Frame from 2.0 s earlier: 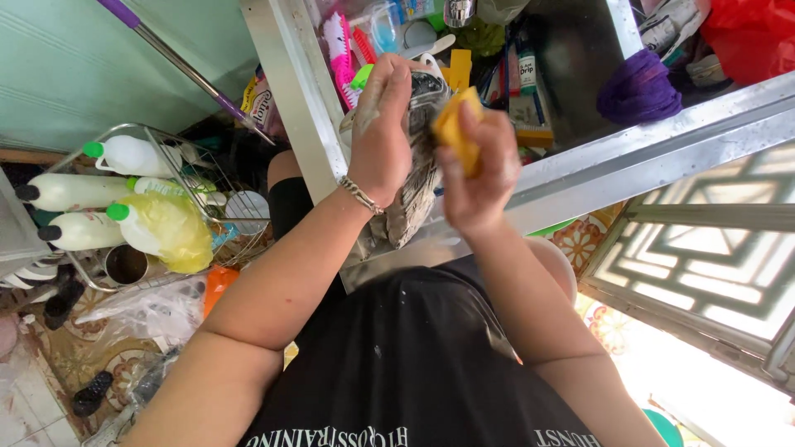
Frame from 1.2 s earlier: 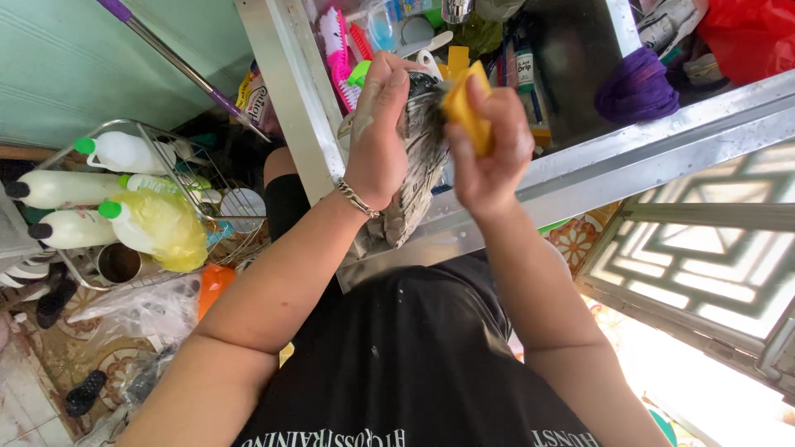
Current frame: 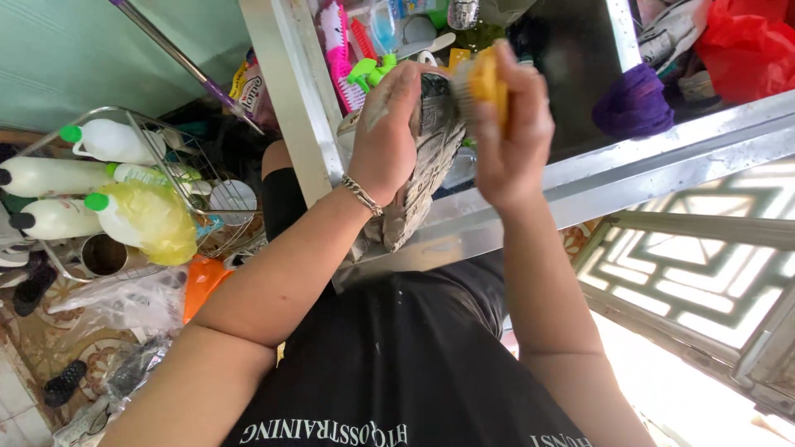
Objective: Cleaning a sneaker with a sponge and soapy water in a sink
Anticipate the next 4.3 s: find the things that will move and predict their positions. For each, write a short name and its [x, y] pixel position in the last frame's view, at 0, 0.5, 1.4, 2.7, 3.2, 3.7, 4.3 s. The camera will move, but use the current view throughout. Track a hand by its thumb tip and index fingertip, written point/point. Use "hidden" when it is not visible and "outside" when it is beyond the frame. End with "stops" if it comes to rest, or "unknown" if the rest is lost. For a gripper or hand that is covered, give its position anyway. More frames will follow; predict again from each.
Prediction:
gray and white sneaker: [420, 155] [412, 170] [416, 157] [415, 161] [411, 150] [409, 160] [403, 180]
yellow scrub brush: [484, 89] [452, 112] [474, 114] [463, 134] [425, 183] [431, 158] [426, 139]
left hand: [410, 68]/[443, 75] [407, 75]/[433, 87] [397, 74]/[432, 78] [421, 92]/[426, 80] [408, 91]/[413, 80] [406, 97]/[411, 85] [411, 99]/[418, 88]
right hand: [488, 100]/[494, 67] [444, 124]/[453, 102] [465, 123]/[482, 102] [452, 147]/[467, 126] [417, 203]/[428, 183] [418, 177]/[441, 151] [411, 164]/[429, 133]

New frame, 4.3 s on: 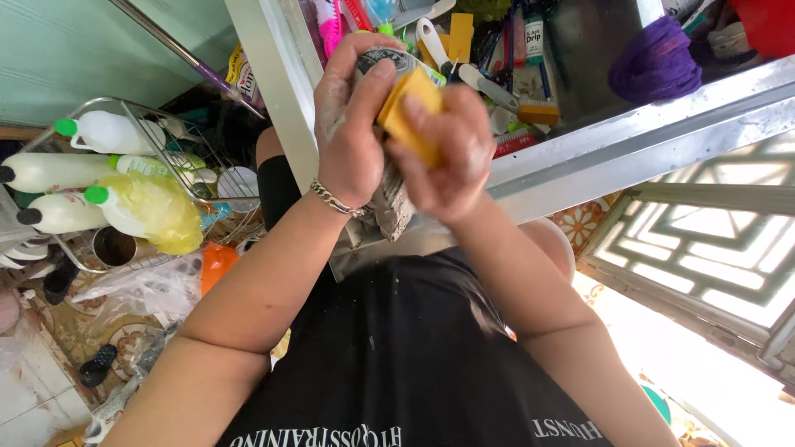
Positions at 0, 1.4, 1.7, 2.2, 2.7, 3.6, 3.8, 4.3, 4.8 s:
gray and white sneaker: [388, 161] [366, 193] stops
yellow scrub brush: [414, 115] [427, 156] [453, 167] [437, 170] [456, 160] [458, 154] [456, 155] [446, 137] [452, 147]
left hand: [390, 70]/[400, 58] [374, 246]/[343, 188] [342, 232]/[334, 193] [355, 248]/[345, 205] [352, 247]/[341, 207] [327, 237]/[327, 200] [332, 240]/[330, 201] stops
right hand: [399, 143]/[415, 108] [421, 167]/[437, 126] [451, 173]/[454, 147] [432, 174]/[432, 148] [446, 164]/[455, 136] [437, 174]/[431, 148] [436, 171]/[430, 157] [437, 173]/[436, 164] [431, 170]/[428, 165]

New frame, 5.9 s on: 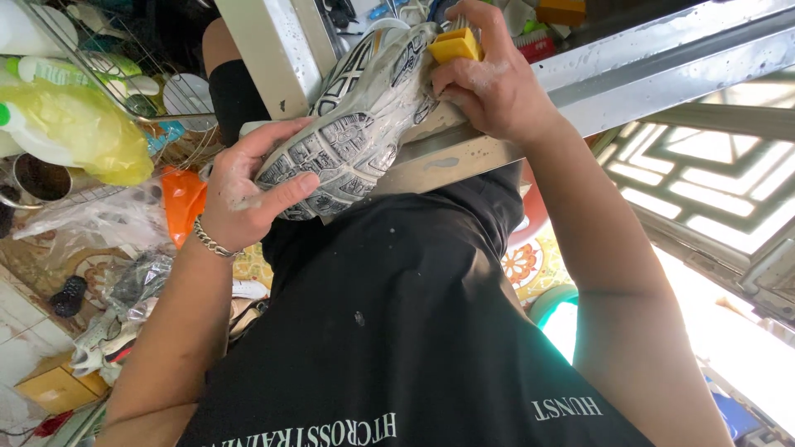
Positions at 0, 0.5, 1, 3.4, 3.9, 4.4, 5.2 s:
gray and white sneaker: [355, 119] [359, 119] [360, 119] outside outside outside outside
yellow scrub brush: [456, 46] [460, 56] [473, 28] outside outside outside outside
right hand: [436, 75]/[435, 82] [436, 85]/[437, 85] [460, 53]/[459, 59] outside outside outside outside

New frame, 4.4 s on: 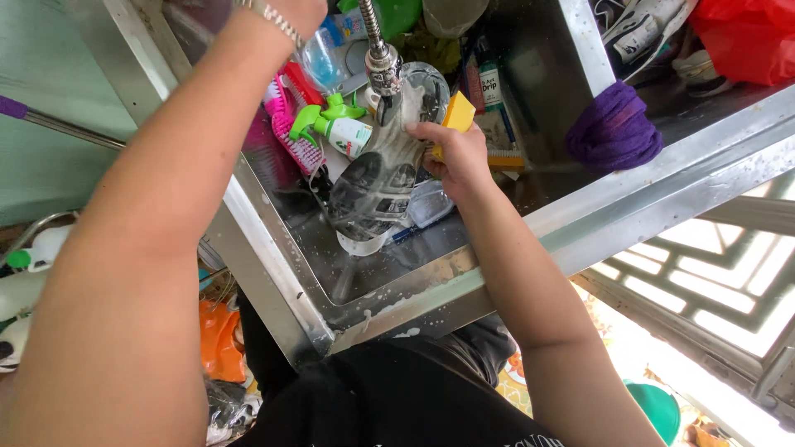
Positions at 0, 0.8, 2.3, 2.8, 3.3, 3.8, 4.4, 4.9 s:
gray and white sneaker: [388, 155] [370, 184] [367, 189] [364, 193] [371, 193] [375, 193] [378, 203] [379, 204]
yellow scrub brush: [455, 120] [430, 157] [398, 144] [392, 142] [440, 143] [428, 167] [446, 135] [438, 176]
right hand: [407, 129]/[441, 122] [410, 154]/[421, 121] [400, 147]/[404, 116] [403, 146]/[391, 116] [427, 144]/[456, 117] [416, 165]/[427, 133] [439, 139]/[448, 120] [428, 174]/[433, 144]

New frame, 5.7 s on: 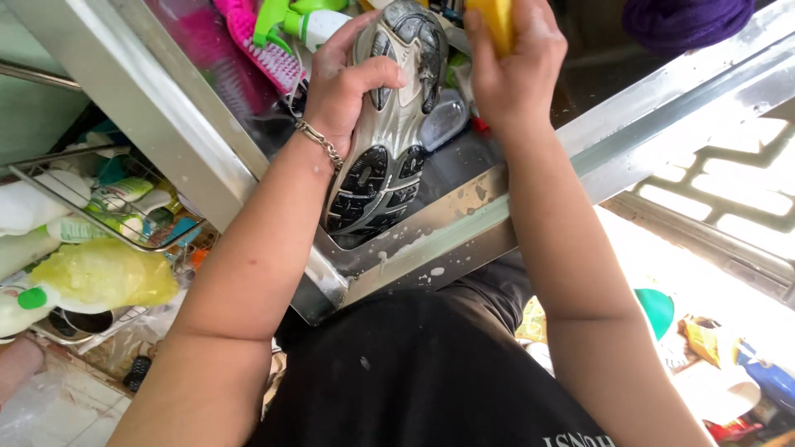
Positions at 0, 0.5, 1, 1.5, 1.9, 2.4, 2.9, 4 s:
gray and white sneaker: [388, 122] [386, 121] [379, 120] [377, 120] [377, 116] [371, 119] [378, 110] [378, 103]
yellow scrub brush: [491, 22] [463, 76] [428, 60] [437, 55] [440, 64] [406, 52] [439, 57] [463, 50]
left hand: [404, 75]/[393, 15] [403, 70]/[395, 22] [386, 61]/[373, 20] [386, 58]/[369, 22] [391, 56]/[372, 15] [389, 59]/[360, 9] [380, 48]/outside [367, 54]/[347, 10]
right hand: [479, 13]/[506, 33] [445, 74]/[462, 28] [428, 62]/[440, 15] [424, 54]/[447, 15] [422, 62]/[443, 18] [421, 60]/[431, 13] [428, 52]/[448, 4] [460, 21]/outside

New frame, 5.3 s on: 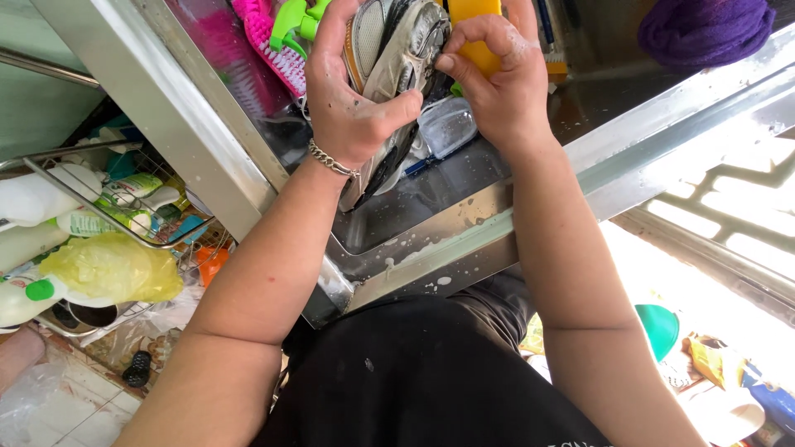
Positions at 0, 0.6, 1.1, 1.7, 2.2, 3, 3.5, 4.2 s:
gray and white sneaker: [391, 97] [397, 102] [393, 95] [402, 101] [404, 103] [397, 111] [393, 97] [381, 111]
yellow scrub brush: [476, 30] [483, 22] [482, 26] [464, 41] [463, 44] [459, 13] [448, 40] [435, 98]
left hand: [412, 88]/[379, 1] [408, 74]/outside [414, 78]/outside [402, 68]/outside [403, 73]/[377, 1] [398, 74]/outside [376, 52]/outside [413, 86]/[339, 2]
right hand: [437, 50]/[451, 53] [431, 38]/[444, 28] [437, 43]/[450, 49] [446, 38]/[437, 13] [445, 43]/[427, 24] [450, 49]/[421, 16] [444, 34]/[422, 35] [391, 125]/[427, 119]

